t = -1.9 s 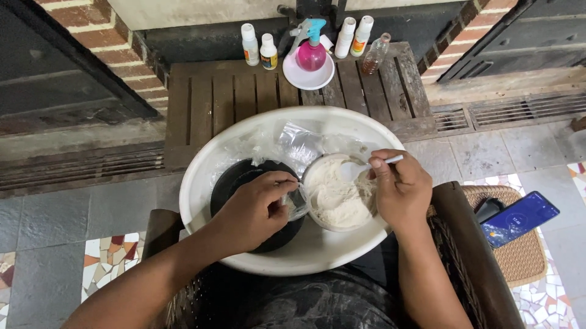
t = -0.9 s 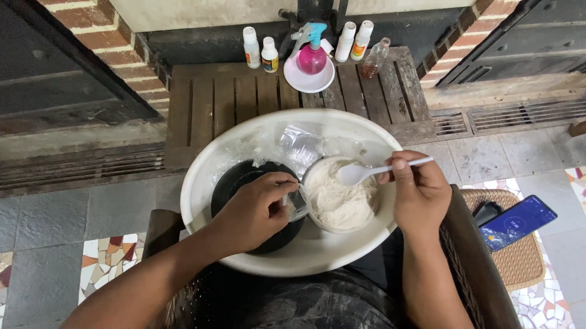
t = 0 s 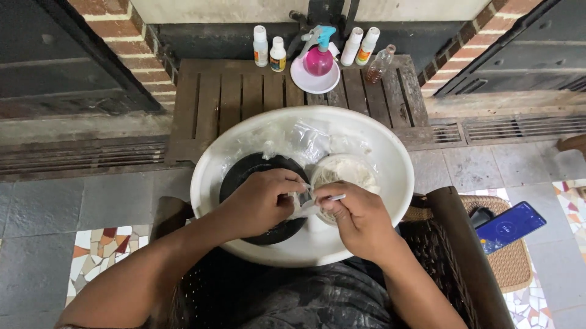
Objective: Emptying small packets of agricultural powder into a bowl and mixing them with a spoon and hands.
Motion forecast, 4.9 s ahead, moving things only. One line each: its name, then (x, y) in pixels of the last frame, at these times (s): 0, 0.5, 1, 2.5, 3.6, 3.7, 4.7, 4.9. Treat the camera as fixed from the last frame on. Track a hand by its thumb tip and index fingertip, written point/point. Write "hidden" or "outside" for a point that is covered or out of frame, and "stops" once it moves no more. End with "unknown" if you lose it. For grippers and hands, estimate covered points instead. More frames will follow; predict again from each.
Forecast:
white plastic spoon: (315, 205) (361, 176) (353, 179) (357, 173) (360, 184) (352, 188) (368, 173) (373, 169)
right hand: (327, 198)/(315, 194) (376, 170)/(374, 164) (362, 170)/(361, 166) (368, 165)/(366, 162) (379, 173)/(376, 170) (368, 179)/(366, 175) (381, 165)/(378, 161) (389, 161)/(385, 156)

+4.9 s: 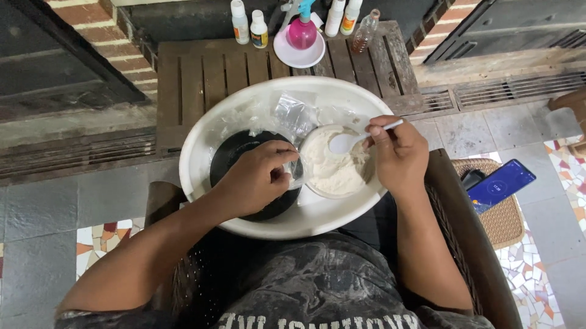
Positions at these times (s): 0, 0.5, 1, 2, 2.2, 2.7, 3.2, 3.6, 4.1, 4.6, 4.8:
white plastic spoon: (362, 136) (362, 136) (361, 135) (365, 141) (347, 153) (366, 146) (368, 137) (363, 138) (365, 138) (357, 148) (319, 168)
right hand: (377, 126)/(372, 122) (375, 127)/(372, 124) (373, 126)/(370, 123) (389, 127)/(384, 123) (366, 143)/(363, 138) (382, 139)/(375, 138) (383, 128)/(380, 124) (375, 129)/(371, 126) (379, 127)/(376, 124) (378, 134)/(375, 130) (322, 170)/(319, 164)

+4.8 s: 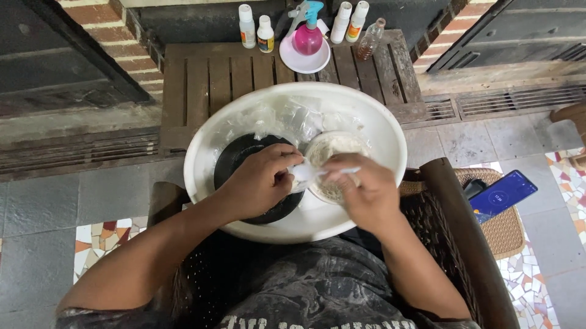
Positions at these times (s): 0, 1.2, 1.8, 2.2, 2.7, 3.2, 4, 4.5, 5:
white plastic spoon: (322, 173) (369, 142) stops
small clear plastic bag: (299, 178) (282, 178) (288, 163) (287, 175) (285, 176) (285, 174) (266, 185) (258, 170) (269, 173)
left hand: (290, 176)/(302, 159) (284, 166)/(277, 170) (269, 157)/(277, 162) (267, 163)/(269, 175) (265, 157)/(280, 168) (264, 162)/(268, 176) (262, 179)/(253, 191) (221, 125)/(221, 135) (276, 184)/(258, 181)
right hand: (325, 175)/(322, 169) (297, 173)/(300, 172) (310, 172)/(309, 173) (320, 175)/(323, 183) (323, 177)/(318, 180) (312, 180)/(312, 180) (286, 182)/(288, 182) (276, 150)/(280, 145) (275, 127)/(277, 132)

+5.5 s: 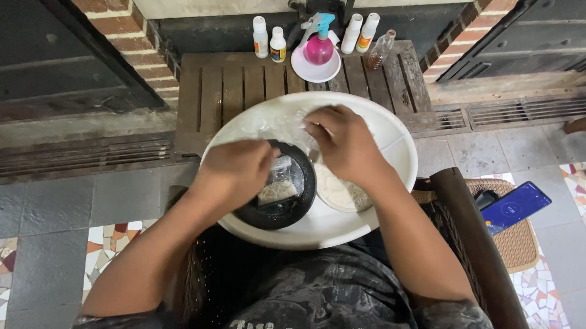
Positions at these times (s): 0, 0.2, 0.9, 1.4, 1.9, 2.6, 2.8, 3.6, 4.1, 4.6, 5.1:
small clear plastic bag: (300, 126) (304, 143) (317, 167) (323, 165) (307, 165) (307, 165) (309, 163) (306, 165) (307, 163) (312, 160) (318, 168)
left hand: (275, 164)/(267, 164) (303, 171)/(288, 122) (312, 181)/(306, 184) (301, 165)/(286, 188) (299, 167)/(282, 162) (303, 180)/(297, 171) (299, 183)/(292, 169) (296, 167)/(285, 143) (296, 159)/(280, 165) (299, 170)/(301, 166) (301, 173)/(296, 166)
right hand: (307, 126)/(301, 123) (322, 149)/(317, 145) (316, 199)/(330, 179) (353, 170)/(351, 177) (329, 197)/(331, 193) (323, 186)/(320, 175) (316, 190)/(309, 197) (332, 177)/(326, 164) (321, 179)/(323, 181) (329, 171)/(335, 165) (335, 169)/(339, 167)

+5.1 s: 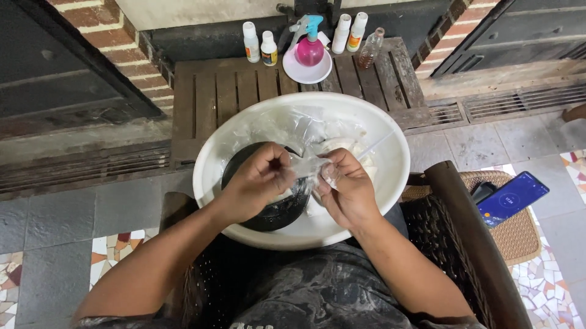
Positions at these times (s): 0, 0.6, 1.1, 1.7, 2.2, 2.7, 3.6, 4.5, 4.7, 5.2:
small clear plastic bag: (308, 167) (299, 162) (294, 168) (290, 166) (292, 174) (293, 170) (306, 173) (316, 174) stops
left hand: (290, 173)/(286, 167) (282, 171)/(278, 179) (283, 173)/(278, 169) (279, 168)/(275, 166) (287, 168)/(285, 167) (289, 170)/(295, 164) (304, 157)/(307, 163) (304, 173)/(309, 167) (308, 170)/(313, 164) (313, 171)/(317, 159)
right hand: (325, 167)/(329, 166) (316, 172)/(319, 153) (313, 170)/(311, 157) (300, 183)/(293, 182) (293, 189)/(304, 188) (303, 183)/(308, 184) (322, 174)/(318, 168) (328, 187)/(332, 183) (329, 185)/(333, 183) (331, 185)/(320, 178)

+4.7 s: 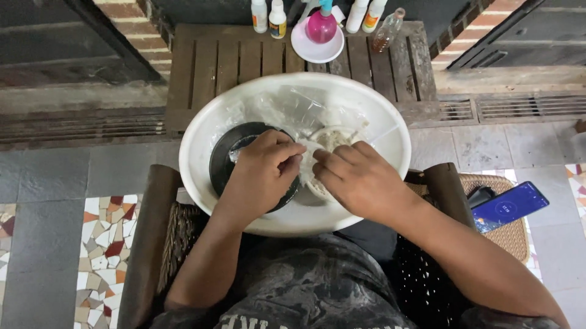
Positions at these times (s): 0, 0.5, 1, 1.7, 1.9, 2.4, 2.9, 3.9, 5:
white plastic spoon: (381, 136) (381, 136) (355, 151) (363, 139) (361, 136) hidden hidden (358, 138) (359, 137)
small clear plastic bag: (309, 159) (308, 159) (303, 148) (305, 143) (304, 142) (319, 134) (307, 141) (317, 136) (306, 139)
left hand: (299, 157)/(305, 152) (303, 158)/(309, 146) (287, 152)/(297, 135) (291, 150)/(298, 133) (291, 148)/(297, 129) (308, 144)/(312, 128) (295, 152)/(302, 134) (305, 145)/(311, 126) (294, 148)/(300, 130)
right hand: (319, 175)/(323, 174) (320, 176)/(310, 168) (366, 159)/(360, 139) (373, 148)/(374, 149) (372, 145)/(375, 150) (370, 136)/(370, 141) (373, 144)/(372, 149) (372, 136)/(373, 143) (372, 138)/(372, 143)

